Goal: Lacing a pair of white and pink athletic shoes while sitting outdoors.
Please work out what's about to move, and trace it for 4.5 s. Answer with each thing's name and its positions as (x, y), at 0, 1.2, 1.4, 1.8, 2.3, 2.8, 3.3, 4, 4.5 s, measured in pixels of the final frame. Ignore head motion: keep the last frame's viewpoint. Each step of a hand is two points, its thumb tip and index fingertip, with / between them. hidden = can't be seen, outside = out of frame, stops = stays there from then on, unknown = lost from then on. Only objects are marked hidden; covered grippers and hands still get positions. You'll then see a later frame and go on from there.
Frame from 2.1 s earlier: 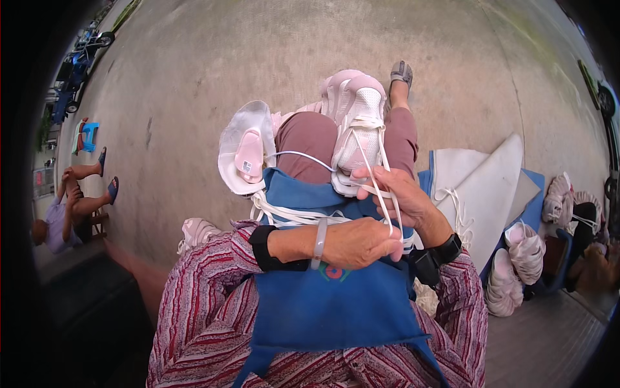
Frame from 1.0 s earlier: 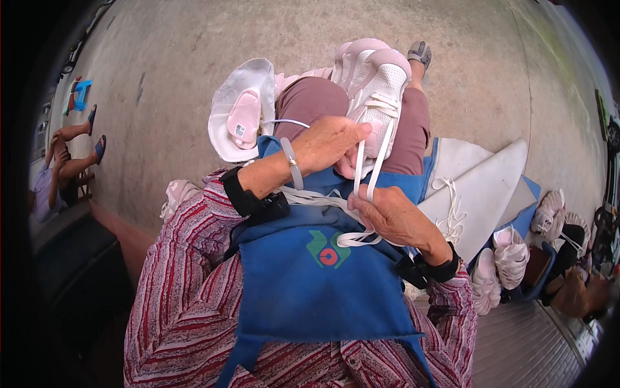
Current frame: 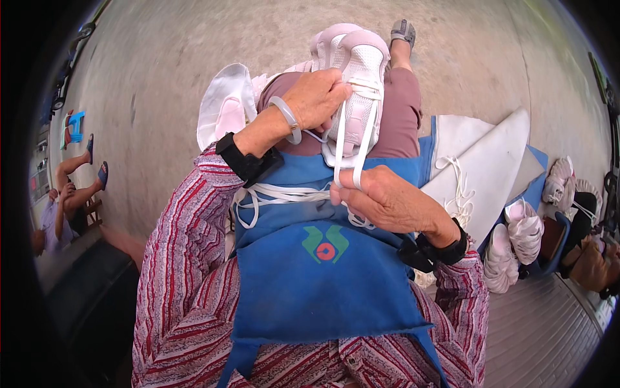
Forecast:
white and pink athletic shoe: (358, 100) (363, 97) (363, 97) (363, 97) (364, 88) (362, 97) stops
white shoelace: (356, 112) (351, 102) (359, 107) (359, 105) (365, 99) (362, 102) (360, 99) (359, 98) (366, 97)
left hand: (351, 86)/(336, 100) (338, 126)/(341, 117) (340, 128)/(345, 115) (365, 156)/(352, 159) (384, 176)/(366, 179) (294, 147)/(283, 173) (142, 138)/(143, 146) (243, 99)/(252, 96) (327, 104)/(325, 102)
right hand: (346, 197)/(344, 203) (384, 342)/(357, 347) (410, 384)/outside (389, 159)/(380, 160) (373, 120)/(357, 134) (395, 125)/(384, 133) (434, 118)/(427, 126) (450, 108)/(434, 105) (425, 163)/(410, 145)

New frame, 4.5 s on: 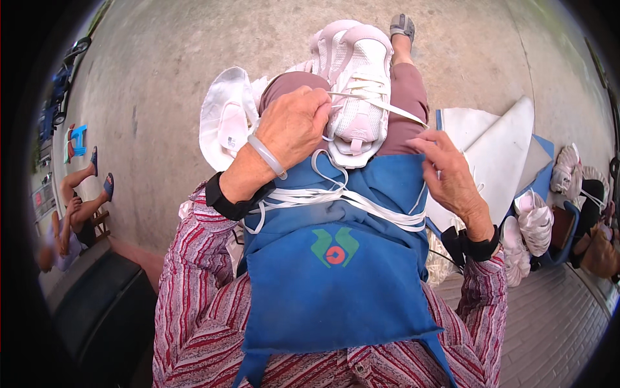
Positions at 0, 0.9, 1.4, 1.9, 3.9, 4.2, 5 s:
white shoelace: (366, 97) (367, 97) (366, 92) (365, 95) (343, 79) (349, 78) (360, 79)
left hand: (326, 107)/(324, 105) (336, 90)/(332, 93) (343, 92)/(337, 90) (345, 121)/(339, 90) (380, 110)/(380, 103) (380, 108)/(377, 99) (377, 106)/(375, 97)
right hand: (432, 162)/(415, 144) (420, 190)/(418, 180) (423, 189)/(420, 180) (403, 120)/(396, 109) (400, 101)/(401, 90) (393, 99)/(395, 90) (385, 121)/(390, 100)

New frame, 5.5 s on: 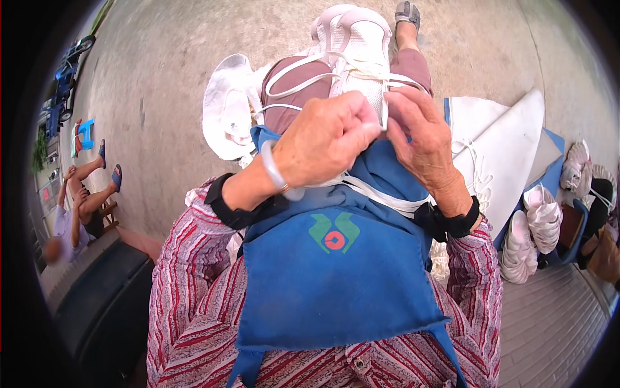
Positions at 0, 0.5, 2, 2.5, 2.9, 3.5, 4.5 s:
white shoelace: (370, 76) (358, 110) (365, 76) (362, 78) (365, 74) (369, 78) (366, 79)
left hand: (373, 130)/(365, 130) (351, 152)/(361, 174) (339, 65)/(335, 54) (339, 60)/(342, 73) (344, 67)/(346, 60) (345, 63)/(339, 87) (341, 64)/(339, 86)
right hand: (393, 118)/(394, 92) (373, 206)/(369, 199) (392, 90)/(396, 78) (394, 89)/(394, 83) (405, 84)/(398, 81) (415, 77)/(405, 71) (365, 145)/(373, 153)

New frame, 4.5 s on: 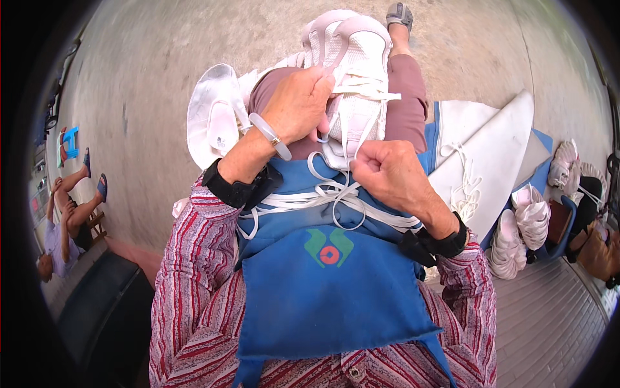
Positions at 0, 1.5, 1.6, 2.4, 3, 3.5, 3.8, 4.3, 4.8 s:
white shoelace: (362, 93) (362, 90) (359, 95) (365, 89) (362, 88) (358, 102) (356, 105) (356, 87) (339, 96)
left hand: (336, 77)/(333, 99) (343, 77)/(342, 100) (345, 84)/(341, 104) (340, 92)/(349, 84) (339, 99)/(353, 93) (346, 123)/(350, 150) (359, 136)/(362, 148) (311, 138)/(322, 158) (147, 172)/(162, 191)
right hand: (361, 163)/(369, 170) (360, 163)/(373, 169) (384, 181)/(398, 184) (378, 131)/(377, 100) (381, 126)/(382, 94) (366, 169)/(370, 160) (324, 222)/(333, 214) (377, 152)/(366, 137) (375, 145)/(371, 134)

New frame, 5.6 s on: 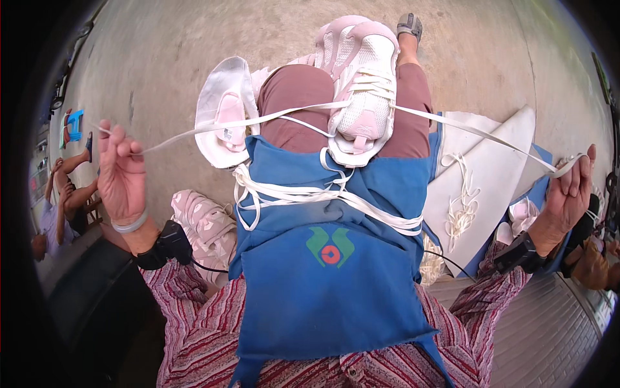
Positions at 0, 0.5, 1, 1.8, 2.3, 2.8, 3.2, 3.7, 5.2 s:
white and pink athletic shoe: (368, 95) (368, 95) (364, 92) (370, 93) (373, 93) (371, 92) (371, 90) (376, 85) (369, 86)
white shoelace: (370, 94) (378, 91) (367, 89) (369, 91) (372, 90) (370, 90) (370, 87) (371, 96) (354, 105)
left hand: (107, 148)/(110, 121) (330, 143)/(339, 145) (346, 122)/(354, 139) (354, 128)/(368, 133) (357, 130)/(372, 133) (357, 130)/(372, 134) (357, 128)/(373, 132) (369, 134)/(376, 147) (366, 132)/(375, 147)
right hand: (589, 167)/(587, 143) (555, 153)/(551, 131) (399, 111)/(398, 103) (397, 111)/(397, 110) (399, 112)/(399, 115) (397, 111)/(396, 116) (395, 106)/(395, 102) (403, 115)/(402, 116) (369, 109)/(371, 102)

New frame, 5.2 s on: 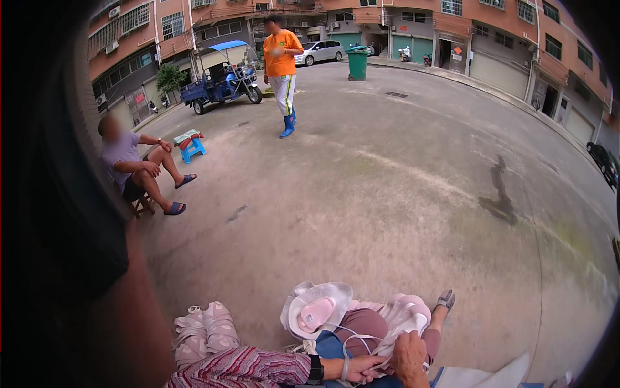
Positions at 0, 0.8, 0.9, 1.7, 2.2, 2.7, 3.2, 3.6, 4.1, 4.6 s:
white shoelace: (389, 341) (398, 343) (390, 344) (400, 340) (396, 343) (403, 340) (410, 335) stops
left hand: (387, 358)/(388, 367) (378, 356)/(383, 360) (388, 351)/(387, 364) (367, 346)/(364, 345) (377, 333)/(376, 327) (403, 350)/(407, 345) (406, 339)/(409, 334) (405, 342)/(408, 337) (396, 349)/(396, 345) (397, 344)/(398, 338)
right hand: (396, 346)/(400, 343) (360, 364)/(361, 363) outside/(312, 387) (408, 354)/(411, 349) (414, 357)/(414, 355) (407, 356)/(410, 354) (412, 349)/(413, 347) (411, 347)/(410, 344) (408, 352)/(409, 352) (407, 352)/(408, 352)

